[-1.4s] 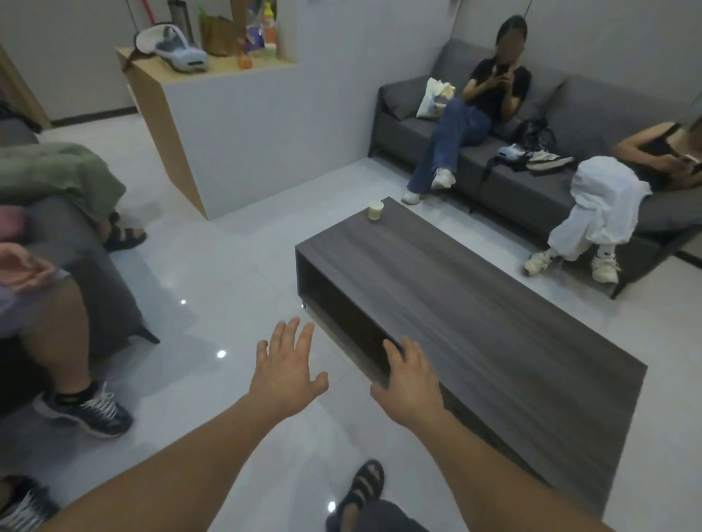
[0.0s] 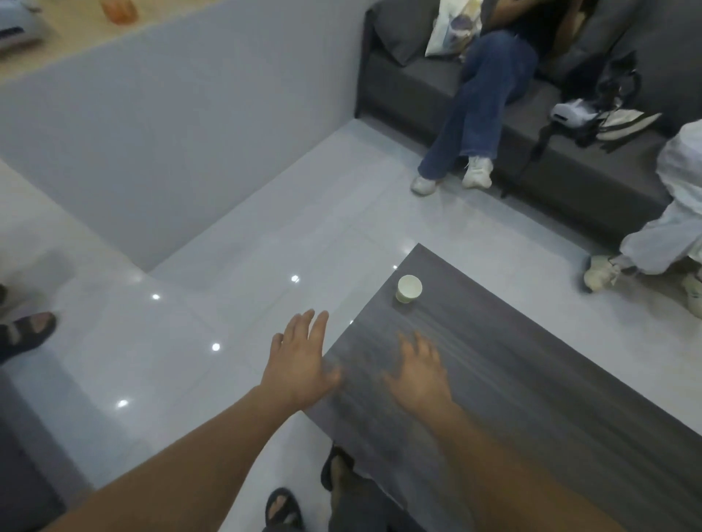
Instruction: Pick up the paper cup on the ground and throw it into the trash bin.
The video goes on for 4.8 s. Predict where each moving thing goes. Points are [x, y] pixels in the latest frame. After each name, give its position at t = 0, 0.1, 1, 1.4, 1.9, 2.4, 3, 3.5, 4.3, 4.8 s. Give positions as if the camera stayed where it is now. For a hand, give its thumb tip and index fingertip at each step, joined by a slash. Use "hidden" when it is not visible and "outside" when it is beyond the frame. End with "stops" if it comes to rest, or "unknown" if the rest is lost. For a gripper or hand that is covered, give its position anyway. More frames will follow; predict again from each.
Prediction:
small white paper cup: [408, 290] [408, 290] [382, 327] [373, 389] outside outside hidden hidden hidden hidden
left hand: [343, 362]/[321, 307] [354, 334]/[332, 286] [383, 335]/[383, 306] [365, 420]/[379, 362] outside unknown
right hand: [384, 367]/[403, 327] [389, 336]/[406, 302] [379, 317]/[392, 304] [413, 396]/[429, 374] outside unknown

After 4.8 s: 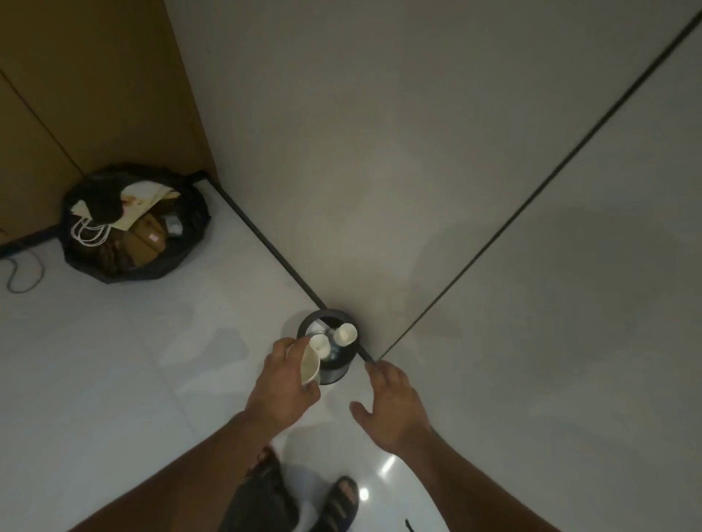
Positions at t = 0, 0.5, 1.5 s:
small white paper cup: [308, 365] [309, 306] [318, 328]
left hand: [318, 383]/[307, 335] [318, 317]/[309, 290] [332, 332]/[316, 313]
right hand: [352, 397]/[370, 358] [336, 325]/[349, 305] [331, 340]/[344, 318]

